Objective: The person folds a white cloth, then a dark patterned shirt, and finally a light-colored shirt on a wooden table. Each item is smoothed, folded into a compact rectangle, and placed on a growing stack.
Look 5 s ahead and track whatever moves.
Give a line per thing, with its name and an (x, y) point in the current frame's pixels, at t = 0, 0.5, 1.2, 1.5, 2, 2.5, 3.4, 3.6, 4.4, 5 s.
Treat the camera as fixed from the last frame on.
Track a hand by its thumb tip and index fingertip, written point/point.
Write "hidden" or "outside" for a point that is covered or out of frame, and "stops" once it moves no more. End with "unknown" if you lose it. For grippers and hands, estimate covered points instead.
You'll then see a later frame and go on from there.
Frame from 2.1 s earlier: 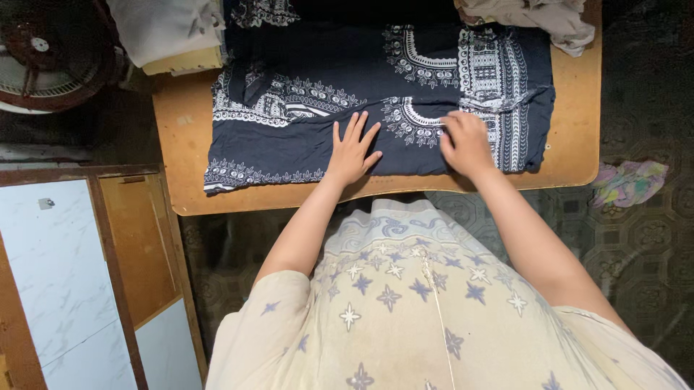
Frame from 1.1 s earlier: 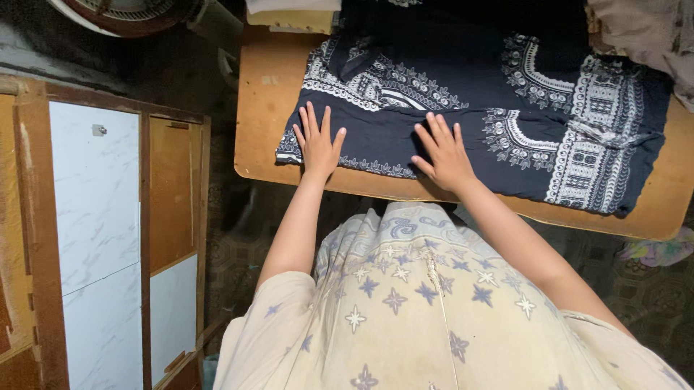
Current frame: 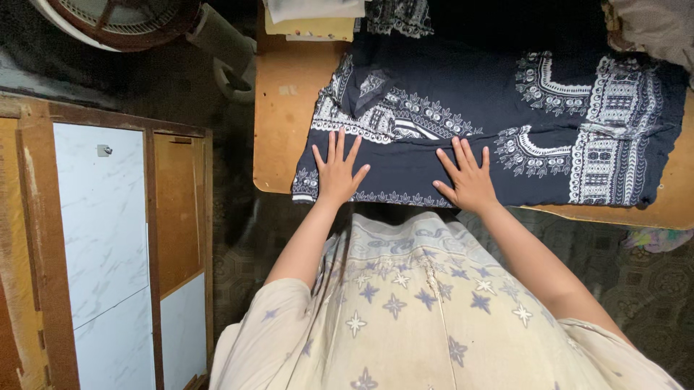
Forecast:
dark navy shirt with white patterns: (488, 128) (490, 127) (490, 123) (490, 127) (493, 130) (488, 127) (466, 121) (465, 122) (461, 122) (465, 125)
left hand: (368, 166)/(359, 136) (348, 110)/(346, 82) (336, 118)/(335, 118) (326, 164)/(325, 141) (389, 172)/(383, 158) (400, 152)/(399, 136) (457, 137)/(459, 128) (458, 129)/(458, 122) (436, 71)/(436, 34) (375, 56)/(372, 43)
right hand: (434, 183)/(440, 150) (396, 115)/(411, 81) (386, 118)/(391, 104) (394, 181)/(391, 168) (422, 178)/(417, 156) (491, 148)/(491, 130) (561, 172)/(567, 169) (578, 178)/(576, 177) (556, 80)/(558, 48) (582, 90)/(583, 79)

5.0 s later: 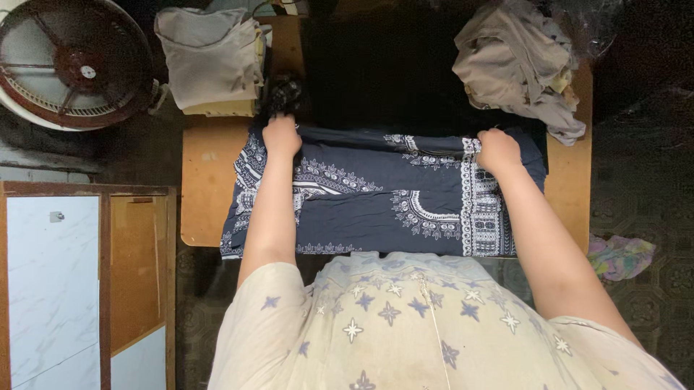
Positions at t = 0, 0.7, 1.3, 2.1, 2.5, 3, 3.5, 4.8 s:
dark navy shirt with white patterns: (385, 190) (386, 212) (380, 226) (391, 224) (398, 219) (388, 229) (398, 223) (390, 232)
left hand: (295, 134)/(291, 123) (306, 207)/(301, 197) (293, 206)/(289, 201) (292, 237)/(279, 218) (305, 250)/(296, 225) (261, 216)/(274, 202) (260, 223)/(256, 213) (313, 221)/(313, 206)
right hand: (483, 152)/(482, 142) (478, 219)/(477, 203) (413, 217)/(412, 208) (318, 209)/(322, 209) (319, 183)/(318, 184) (308, 265)/(303, 258) (312, 204)/(326, 193) (369, 224)/(366, 208)

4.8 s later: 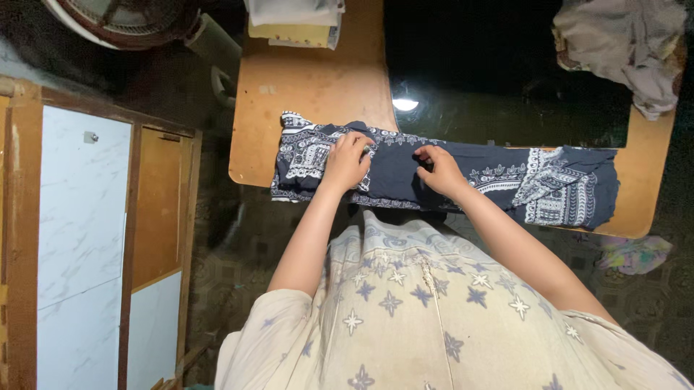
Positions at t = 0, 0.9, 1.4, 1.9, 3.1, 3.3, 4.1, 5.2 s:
dark navy shirt with white patterns: (445, 179) (444, 171) (446, 175) (452, 149) (447, 159) (448, 159) stops
left hand: (368, 158)/(370, 143) (427, 154)/(425, 126) (397, 145)/(395, 131) (421, 127)/(419, 100) (446, 167)/(442, 134) (437, 173)/(433, 139) (331, 145)/(318, 131) (328, 128)/(318, 101)
right hand: (419, 171)/(418, 154) (550, 169)/(582, 138) (543, 168)/(542, 162) (546, 139)/(557, 113) (471, 174)/(480, 142) (499, 169)/(517, 139) (402, 155)/(400, 148) (379, 142)/(377, 120)

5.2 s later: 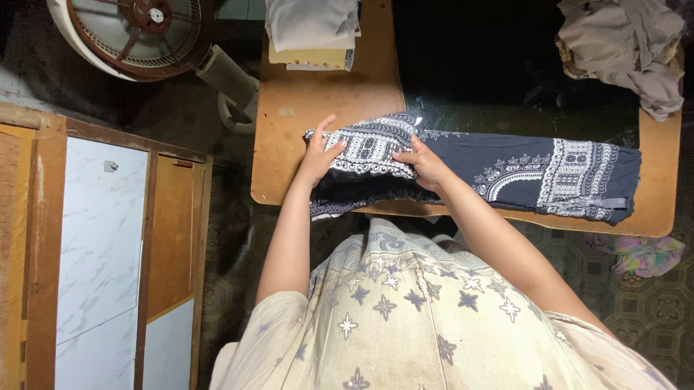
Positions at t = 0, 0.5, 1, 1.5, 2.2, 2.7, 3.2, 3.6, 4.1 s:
dark navy shirt with white patterns: (468, 170) (476, 177) (478, 177) (471, 174) (460, 165) (455, 161) (449, 165) (434, 169) (427, 171)
left hand: (344, 146)/(334, 121) (333, 162)/(324, 142) (352, 167)/(348, 150) (387, 173)/(373, 143) (449, 167)/(445, 138) (441, 162)/(438, 133) (492, 167)/(491, 135) (456, 166)/(452, 137) (457, 163)/(442, 132)
right hand: (395, 158)/(392, 137) (397, 179)/(404, 138) (399, 183)/(400, 155) (429, 178)/(437, 146) (486, 175)/(496, 145) (540, 175)/(562, 147) (498, 165)/(506, 134) (526, 169)/(541, 139) (544, 167)/(596, 150)

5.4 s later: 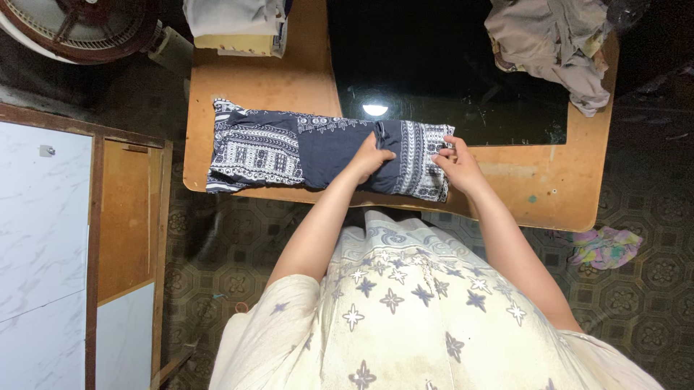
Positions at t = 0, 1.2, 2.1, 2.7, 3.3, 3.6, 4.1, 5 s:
dark navy shirt with white patterns: (331, 152) (332, 159) (334, 159) (339, 158) (338, 161) (358, 167) (359, 168) (364, 166)
left hand: (393, 155)/(389, 134) (388, 174)/(376, 142) (360, 136)/(387, 138) (356, 159)/(339, 137) (396, 182)/(390, 149) (413, 187)/(409, 156) (405, 180)/(401, 146) (416, 175)/(393, 151)
right hand: (434, 158)/(444, 139) (424, 176)/(447, 151) (393, 165)/(402, 131) (410, 163)/(421, 142) (399, 172)/(417, 145) (423, 178)/(445, 148) (402, 179)/(416, 147) (425, 170)/(426, 164)

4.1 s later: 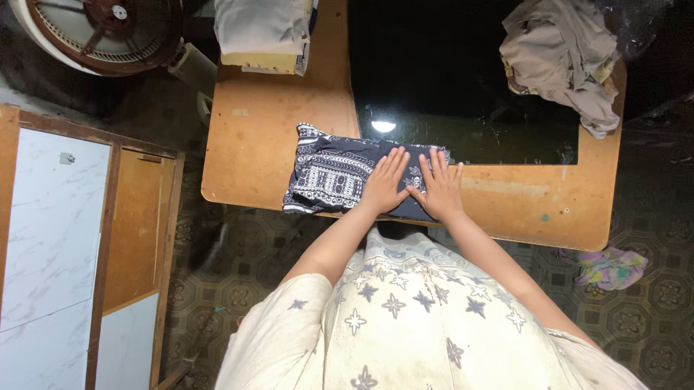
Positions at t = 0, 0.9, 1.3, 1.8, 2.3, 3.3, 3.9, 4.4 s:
dark navy shirt with white patterns: (367, 175) (371, 174) (412, 167) (378, 171) (376, 169) (398, 146) (405, 162) (407, 154)
left hand: (411, 189)/(408, 155) (423, 183)/(399, 160) (437, 171)/(429, 155) (365, 151)/(386, 151) (356, 164)/(354, 155) (346, 129)/(382, 138) (368, 174)/(363, 169) (367, 176)/(365, 174)
right hand: (408, 188)/(423, 156) (431, 179)/(432, 173) (474, 159)/(481, 154) (393, 175)/(399, 158) (425, 160)/(433, 146) (404, 193)/(385, 160) (418, 187)/(428, 166) (427, 185)/(427, 183)

